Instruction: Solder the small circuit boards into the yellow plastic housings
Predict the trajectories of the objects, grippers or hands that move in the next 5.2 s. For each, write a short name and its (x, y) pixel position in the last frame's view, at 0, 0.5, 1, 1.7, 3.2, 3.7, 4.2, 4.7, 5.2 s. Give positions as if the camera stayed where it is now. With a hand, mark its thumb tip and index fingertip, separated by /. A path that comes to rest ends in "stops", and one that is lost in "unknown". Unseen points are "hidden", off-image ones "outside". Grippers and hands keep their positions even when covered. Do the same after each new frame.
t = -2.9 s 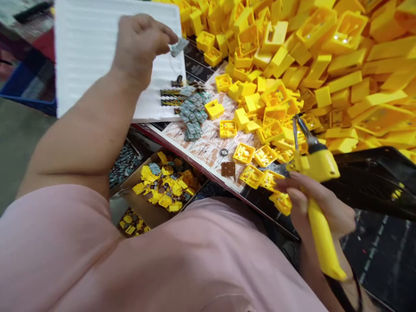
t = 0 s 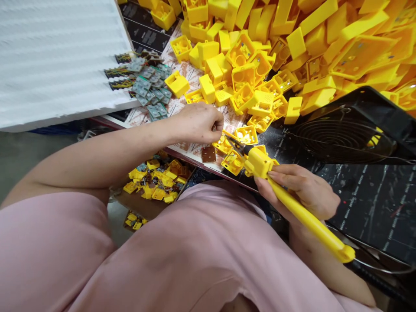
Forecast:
yellow soldering gun: (261, 165) (279, 167) (277, 167) (281, 167) hidden hidden hidden (330, 163) (291, 114)
bunch of small circuit boards: hidden hidden hidden hidden hidden (137, 79) (230, 135) (283, 167) (267, 142)
left hand: (215, 133)/(215, 134) (213, 134)/(216, 135) (215, 136)/(214, 141) (219, 134)/(214, 139) (216, 140)/(215, 141) (134, 73)/(136, 69) (239, 124)/(232, 113) (281, 153)/(282, 150) (231, 130)/(231, 131)
right hand: (255, 178)/(269, 178) (271, 177)/(299, 164) (271, 177)/(294, 160) (275, 177)/(301, 160) unknown

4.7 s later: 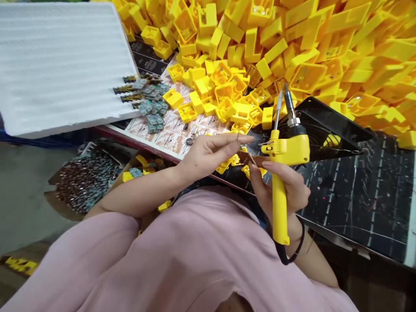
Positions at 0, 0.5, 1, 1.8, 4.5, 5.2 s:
yellow soldering gun: (285, 153) (258, 118) (244, 118) (272, 121) (275, 163) (280, 164)
bunch of small circuit boards: (252, 159) (243, 142) hidden hidden hidden hidden
left hand: (246, 146)/(252, 147) (212, 134)/(214, 135) (208, 135)/(210, 135) (219, 138)/(218, 139) (222, 145)/(219, 147) (220, 145)/(219, 147)
right hand: (249, 166)/(261, 164) (240, 147)/(236, 134) (230, 149)/(224, 132) (241, 149)/(247, 133) (287, 176)/(276, 176) (290, 179)/(283, 179)

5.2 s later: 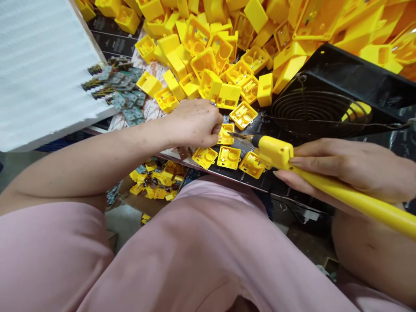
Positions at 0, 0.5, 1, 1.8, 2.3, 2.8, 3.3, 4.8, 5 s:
yellow soldering gun: (278, 154) (277, 149) (276, 145) (280, 140) (271, 134) (260, 126) (248, 108) (301, 133) (285, 124)
small circuit board with wire leads: hidden hidden hidden hidden hidden hidden hidden (190, 180) (170, 163)
bunch of small circuit boards: hidden hidden hidden (100, 46) outside (98, 45) (200, 139) (221, 164) (227, 165)
left hand: (210, 134)/(210, 135) (213, 132)/(213, 133) (213, 161)/(206, 157) (65, 34)/(74, 32) outside (89, 41)/(117, 51) (194, 126)/(206, 127) (178, 170)/(197, 157) (85, 113)/(106, 95)

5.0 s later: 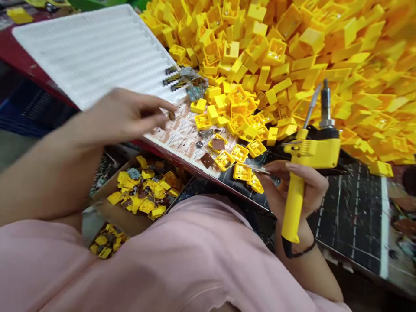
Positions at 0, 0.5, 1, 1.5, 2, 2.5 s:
yellow soldering gun: (309, 154) (309, 165) (296, 178) (282, 162) (300, 181) hidden
small circuit board with wire leads: (192, 171) (158, 125) stops
bunch of small circuit boards: (266, 173) (269, 175) (270, 184) (260, 166) (279, 191) hidden
left hand: (167, 115)/(175, 108) (247, 180)/(259, 175) (270, 190)/(254, 180) (243, 153)/(237, 154) (236, 162)/(230, 164) (237, 162)/(232, 163)
right hand: (257, 176)/(289, 168) (259, 182)/(288, 174) (258, 191)/(275, 188) (244, 185)/(259, 170) (268, 195)/(277, 186) unknown

